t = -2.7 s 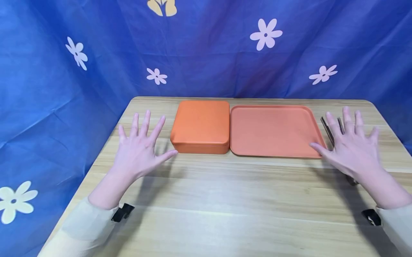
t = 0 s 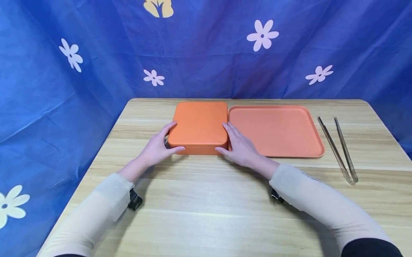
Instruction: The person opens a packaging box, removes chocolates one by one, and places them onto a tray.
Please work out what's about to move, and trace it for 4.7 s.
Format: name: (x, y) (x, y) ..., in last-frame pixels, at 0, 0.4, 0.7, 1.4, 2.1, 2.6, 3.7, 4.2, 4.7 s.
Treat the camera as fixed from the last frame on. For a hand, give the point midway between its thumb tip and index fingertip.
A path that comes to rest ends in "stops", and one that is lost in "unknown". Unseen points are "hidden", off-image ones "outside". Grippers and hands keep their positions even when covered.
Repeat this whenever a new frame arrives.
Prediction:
orange square box lid: (200, 123) (199, 123) (199, 122) (198, 121) (197, 118) (199, 108) (208, 107) (210, 116) (206, 122)
left hand: (170, 134) (169, 135) (169, 135) (168, 133) (164, 129) (158, 117) (164, 109) (163, 107) (160, 113)
right hand: (208, 135) (208, 135) (208, 135) (208, 133) (210, 129) (221, 113) (232, 93) (232, 96) (229, 104)

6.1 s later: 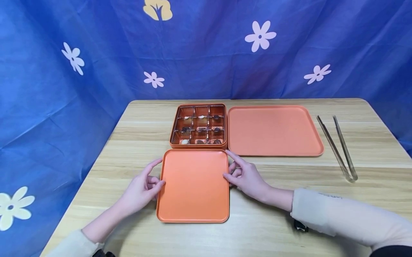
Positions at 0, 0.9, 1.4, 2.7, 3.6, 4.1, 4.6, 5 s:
metal tongs: (339, 149) (339, 149) (339, 149) (339, 149) (341, 150) (343, 141) (345, 138) (351, 127)
left hand: (153, 171) (157, 173) (157, 172) (166, 129) stops
right hand: (213, 163) (211, 167) (211, 166) (306, 130) (329, 142) (332, 142) (338, 141) (346, 132)

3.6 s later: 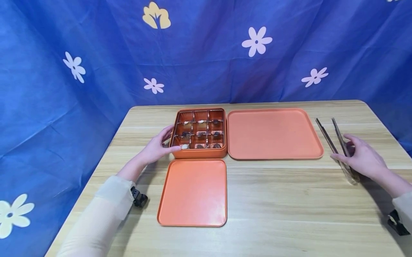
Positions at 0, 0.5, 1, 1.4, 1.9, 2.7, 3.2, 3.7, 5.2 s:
metal tongs: (339, 151) (341, 142) (343, 139) (348, 128) (322, 104) (257, 94) (225, 93) (211, 93) (201, 99)
right hand: (329, 144) (331, 144) (338, 143) (345, 133) (319, 108) (249, 96) (215, 97) (200, 96) (192, 100)

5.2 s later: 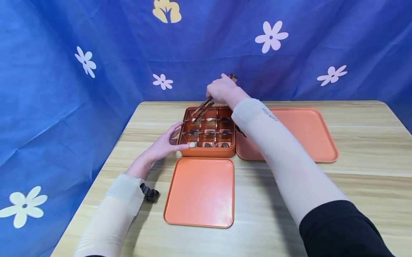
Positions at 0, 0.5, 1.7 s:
metal tongs: (212, 98) (212, 98) (221, 84)
rectangular white chocolate: (194, 120) (195, 118) (198, 105)
right hand: (201, 98) (200, 98) (206, 83)

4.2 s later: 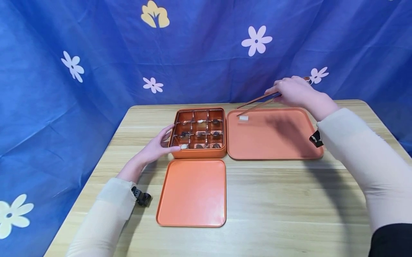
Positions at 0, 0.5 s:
metal tongs: (274, 95) (259, 87)
right hand: (260, 97) (246, 89)

